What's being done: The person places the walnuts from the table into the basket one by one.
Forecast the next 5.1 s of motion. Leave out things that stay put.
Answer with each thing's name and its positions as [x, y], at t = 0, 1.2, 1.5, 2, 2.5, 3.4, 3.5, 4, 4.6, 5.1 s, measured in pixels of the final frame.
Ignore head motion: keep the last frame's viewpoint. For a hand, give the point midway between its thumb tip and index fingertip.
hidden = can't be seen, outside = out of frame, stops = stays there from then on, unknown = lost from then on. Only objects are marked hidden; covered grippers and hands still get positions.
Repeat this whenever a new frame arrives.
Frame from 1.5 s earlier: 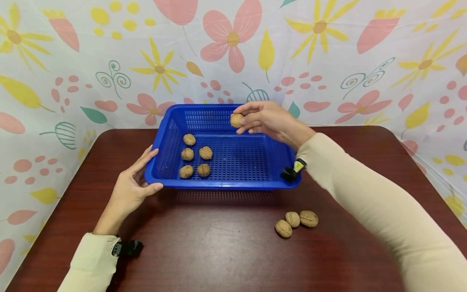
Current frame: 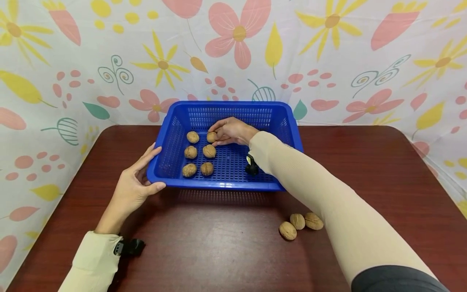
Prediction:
walnut: [314, 221] [314, 221] [314, 221] [314, 221] [316, 220] [284, 148] [270, 141] [228, 134] [218, 157] [225, 167]
right hand: [220, 134] [330, 172] [337, 201] [323, 218] [322, 221] [287, 147] [274, 139] [233, 134] [222, 155] [230, 165]

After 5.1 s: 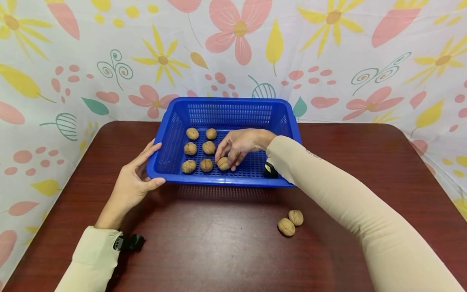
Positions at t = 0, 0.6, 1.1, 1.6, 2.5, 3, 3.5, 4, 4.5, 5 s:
walnut: [296, 217] [296, 217] [296, 217] [296, 217] [296, 217] [300, 218] [303, 207] [263, 127] [233, 104] [226, 130]
right hand: [229, 163] [232, 157] [256, 145] [313, 186] [303, 215] [305, 217] [309, 204] [268, 124] [241, 101] [232, 128]

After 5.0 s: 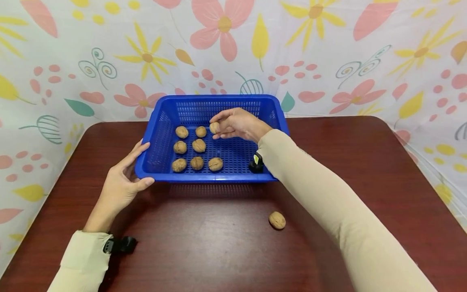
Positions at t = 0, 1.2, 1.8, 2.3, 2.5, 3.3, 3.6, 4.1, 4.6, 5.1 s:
walnut: [215, 127] [218, 145] stops
walnut: [277, 220] [277, 220] [277, 220] [277, 220] [277, 220] [272, 221] [269, 224] [253, 155] [225, 95] [219, 101]
right hand: [221, 125] [223, 138] [258, 131] [301, 207] [299, 214] [278, 222] [272, 225] [257, 156] [230, 91] [224, 97]

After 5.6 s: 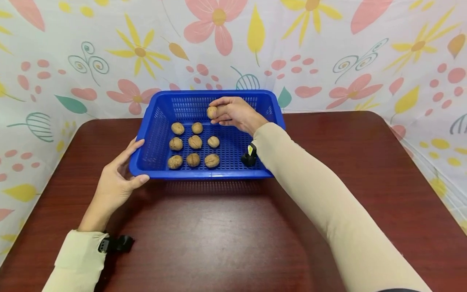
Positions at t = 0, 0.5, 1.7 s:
walnut: [212, 113] [216, 124] [214, 127]
right hand: [218, 108] [220, 122] [220, 121]

